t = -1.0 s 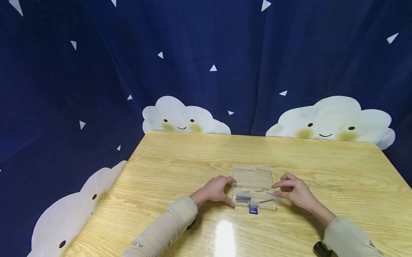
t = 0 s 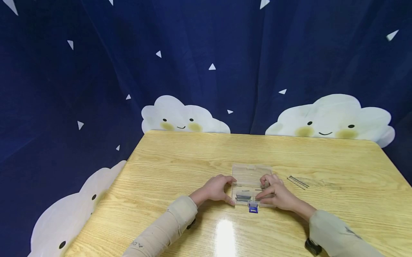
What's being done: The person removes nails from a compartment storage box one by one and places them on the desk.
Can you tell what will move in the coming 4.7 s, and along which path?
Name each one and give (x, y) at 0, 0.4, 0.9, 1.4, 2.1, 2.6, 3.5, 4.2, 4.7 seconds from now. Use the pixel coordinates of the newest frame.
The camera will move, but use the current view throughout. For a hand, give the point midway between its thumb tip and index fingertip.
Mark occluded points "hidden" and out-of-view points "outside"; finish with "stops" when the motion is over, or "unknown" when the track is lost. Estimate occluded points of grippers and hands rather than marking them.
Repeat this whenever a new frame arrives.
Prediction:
right hand: (259, 201) (258, 200) (257, 200) (257, 201) (258, 202) (258, 200) (260, 192) (266, 183) (275, 179)

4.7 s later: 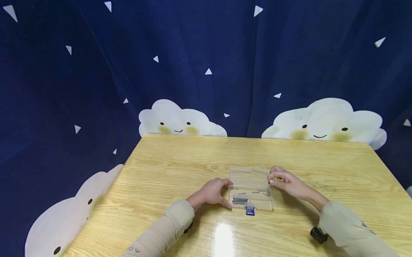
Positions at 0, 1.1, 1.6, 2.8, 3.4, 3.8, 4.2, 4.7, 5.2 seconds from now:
right hand: (271, 182) (285, 173) (290, 173) (290, 176) (289, 173) (286, 175) (278, 178) (267, 184) (257, 190)

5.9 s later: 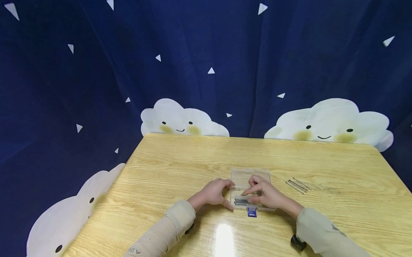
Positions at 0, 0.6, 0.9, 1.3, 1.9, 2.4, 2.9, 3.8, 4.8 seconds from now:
short metal nail: hidden hidden hidden hidden hidden hidden hidden (251, 197) (273, 197)
right hand: (247, 198) (241, 201) (239, 203) (238, 204) (239, 205) (238, 204) (239, 199) (248, 188) (271, 187)

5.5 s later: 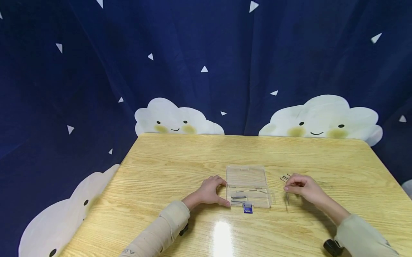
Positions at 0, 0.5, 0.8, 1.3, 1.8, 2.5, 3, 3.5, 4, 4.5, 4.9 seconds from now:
short metal nail: (287, 198) (297, 200) (300, 201) stops
right hand: (286, 188) (296, 189) (300, 190) (302, 194) (301, 189) (279, 187) (263, 188) (250, 191) (241, 196) (239, 197) (238, 198)

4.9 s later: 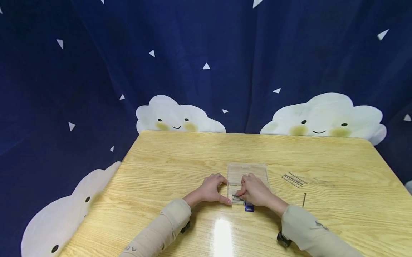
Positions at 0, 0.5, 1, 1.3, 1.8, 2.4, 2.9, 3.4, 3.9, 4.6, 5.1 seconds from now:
short metal nail: hidden hidden hidden hidden hidden hidden (241, 194) (242, 194) (249, 192) (260, 195) (271, 196)
right hand: (239, 196) (238, 199) (235, 199) (236, 199) (236, 199) (237, 195) (239, 189) (243, 186) (249, 183) (259, 186) (270, 187)

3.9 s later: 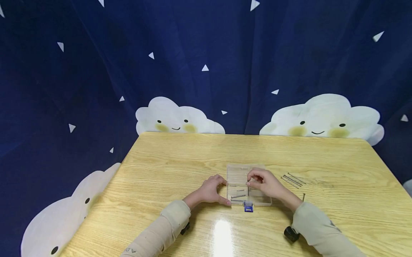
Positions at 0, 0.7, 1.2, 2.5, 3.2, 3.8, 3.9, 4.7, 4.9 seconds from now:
short metal nail: (248, 193) (259, 195) (270, 196) (298, 199) (307, 202) stops
right hand: (249, 183) (258, 187) (269, 187) (299, 191) (307, 193) (308, 196) (308, 195) (296, 188) (290, 188)

